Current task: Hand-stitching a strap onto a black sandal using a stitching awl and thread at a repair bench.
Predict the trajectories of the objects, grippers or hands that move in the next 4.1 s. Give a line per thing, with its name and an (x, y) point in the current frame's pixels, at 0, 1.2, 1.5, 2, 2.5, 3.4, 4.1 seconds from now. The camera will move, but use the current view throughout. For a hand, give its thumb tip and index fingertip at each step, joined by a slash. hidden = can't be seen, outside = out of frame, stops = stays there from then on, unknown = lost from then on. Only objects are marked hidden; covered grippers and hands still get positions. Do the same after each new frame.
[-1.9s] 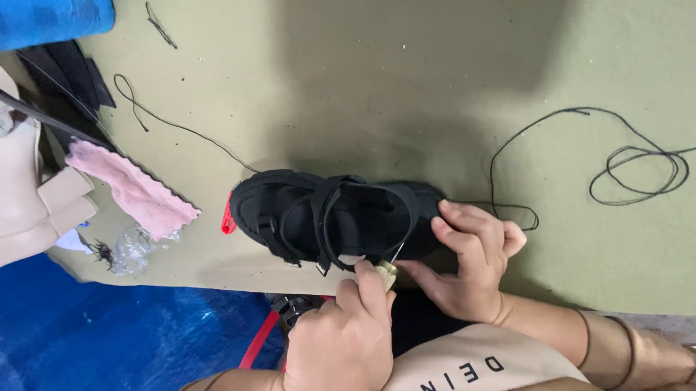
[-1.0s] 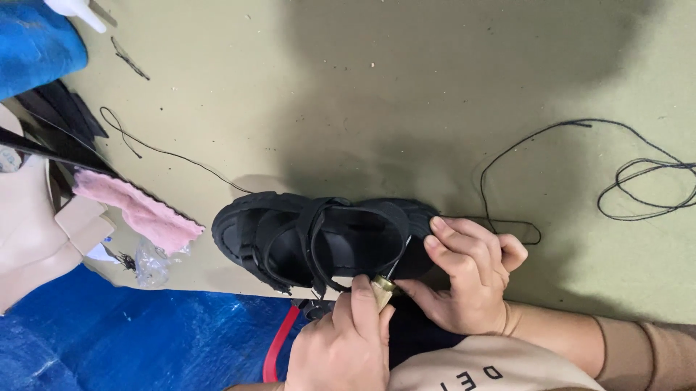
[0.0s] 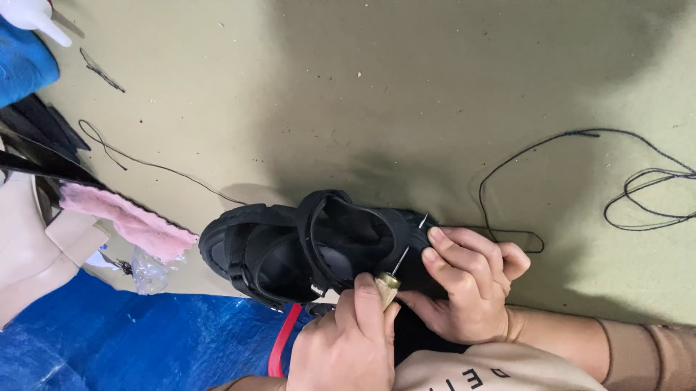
black sandal: (322, 250) (320, 301) (320, 304) (317, 290) (323, 276) (317, 287) (288, 277)
wooden-handled stitching awl: (387, 286) (345, 344) (354, 345) (362, 329) (372, 316) (367, 330) (337, 338)
long black thread: (501, 164) (552, 204) (562, 171) (475, 239) (487, 222) (466, 231) (475, 175)
left hand: (397, 300)/(362, 274) (347, 358)/(337, 328) (356, 361)/(344, 332) (365, 345)/(351, 319) (370, 333)/(359, 323) (362, 338)/(358, 346) (334, 346)/(329, 346)
right hand: (397, 283)/(428, 254) (622, 263)/(638, 260) outside (439, 308)/(421, 296) (461, 288)/(470, 294) (436, 300)/(454, 295) (464, 274)/(425, 278)

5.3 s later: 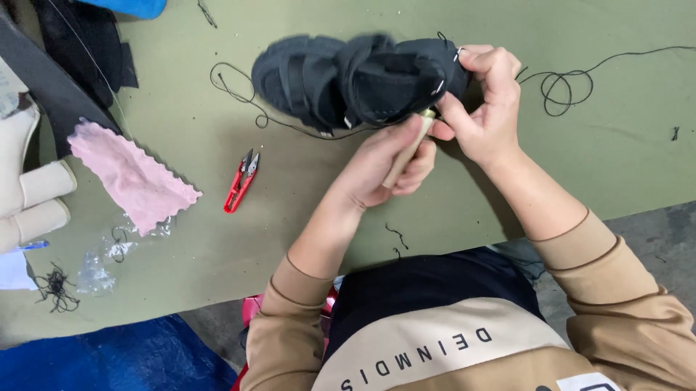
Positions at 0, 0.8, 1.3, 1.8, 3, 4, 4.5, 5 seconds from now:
wooden-handled stitching awl: (415, 133) (420, 119) (412, 130) (416, 133) (407, 145) (413, 139) (416, 140) (419, 146)
left hand: (413, 115)/(449, 136) (425, 129)/(419, 147) (422, 146)/(404, 144) (422, 142)/(420, 152) (417, 156)/(399, 156) (422, 148)/(416, 155) (416, 148)/(422, 163) (412, 154)/(422, 171)

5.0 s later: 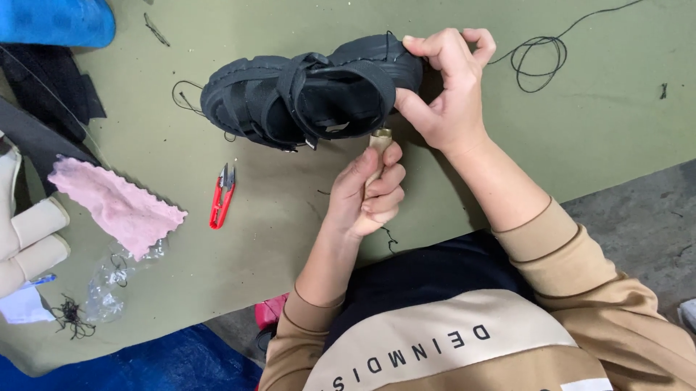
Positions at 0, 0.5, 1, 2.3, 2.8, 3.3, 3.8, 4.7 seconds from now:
black sandal: (312, 92) (316, 81) (319, 84) (326, 77) (324, 76) (332, 73) (331, 79) (354, 67)
wooden-handled stitching awl: (380, 142) (373, 159) (369, 170) (355, 161) (360, 161) (95, 317) (129, 158) (307, 2)
long black thread: (501, 58) (501, 58) (501, 58) (501, 58) (501, 58) (269, 178) (428, 52) (435, 71)
left hand: (373, 152)/(388, 166) (369, 163)/(382, 177) (377, 178)/(380, 191) (365, 170)/(359, 183) (371, 170)/(364, 184) (119, 338)/(151, 296) (173, 149)/(142, 121) (304, 14)/(293, 21)
right hand: (403, 87)/(408, 52) (395, 84)/(409, 49) (399, 92)/(414, 37) (394, 97)/(401, 52) (397, 99)/(400, 51) (394, 93)/(402, 51) (425, 70)/(412, 67) (444, 82)/(461, 89)

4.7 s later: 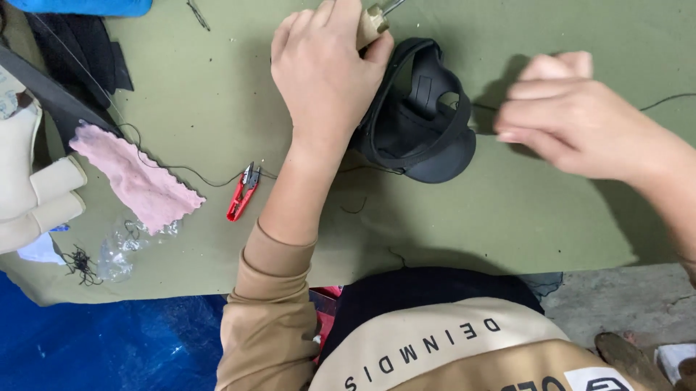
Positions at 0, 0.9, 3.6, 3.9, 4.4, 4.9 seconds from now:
black sandal: (408, 109) (415, 105) (371, 112) (371, 112) (376, 112) (378, 107)
wooden-handled stitching awl: (370, 24) (368, 20) (168, 59) (243, 93) (277, 79) (277, 79)
long black thread: (489, 108) (490, 132) (570, 100) (568, 111) (541, 110) (563, 120)
left hand: (362, 33)/(350, 45) (365, 24)/(351, 39) (203, 41)/(201, 31) (258, 112)/(220, 80) (390, 171)/(382, 172) (386, 232)/(391, 231)
right hand: (501, 137)/(516, 144) (483, 142)/(486, 127) (667, 125)/outside (455, 179)/(520, 109) (433, 173)/(525, 115) (429, 169)/(533, 104)

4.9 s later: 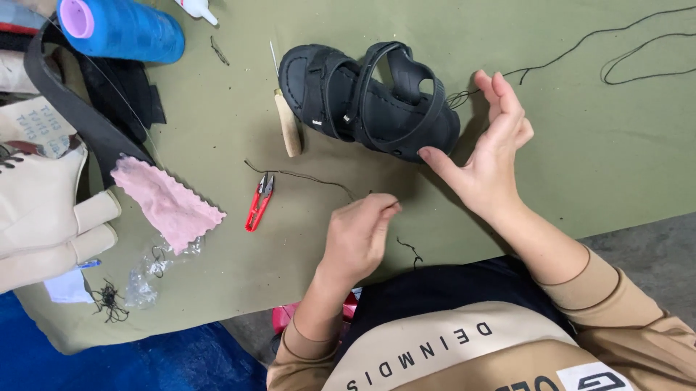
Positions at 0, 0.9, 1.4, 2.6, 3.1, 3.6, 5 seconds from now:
black sandal: (370, 102) (352, 121) (357, 131) (375, 111) (375, 111) (375, 111) (333, 150)
long black thread: (511, 73) (385, 198) (376, 216) (478, 127) (488, 135) (468, 138) (468, 138)
left hand: (389, 207)/(393, 207) (363, 274)/(362, 286) (363, 223)/(360, 208) (366, 142)/(376, 164) (178, 244)/(193, 234) (227, 200)/(222, 193) (264, 138)/(263, 115)
right hand: (420, 150)/(495, 79) (415, 152)/(436, 92) (411, 175)/(420, 122) (536, 124)/(525, 154) unknown

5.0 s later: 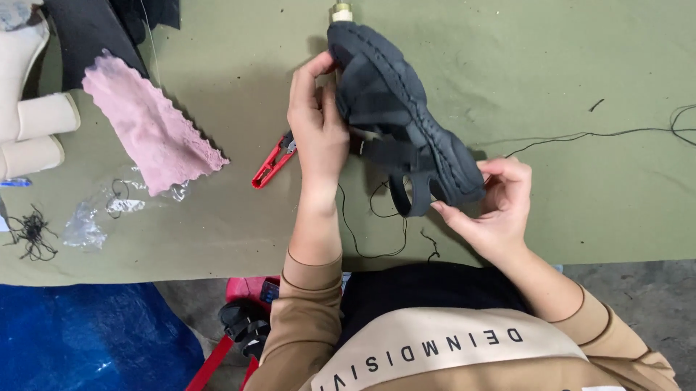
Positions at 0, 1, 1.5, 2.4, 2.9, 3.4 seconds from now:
left hand: (327, 85)/(335, 56) (354, 90)/(325, 36) (356, 88)/(327, 34) (355, 89)/(335, 38) stops
right hand: (438, 204)/(486, 169) (513, 110)/(522, 51) (418, 122)/(426, 62) (427, 179)/(422, 106) (421, 152)/(418, 110) (442, 160)/(426, 112)

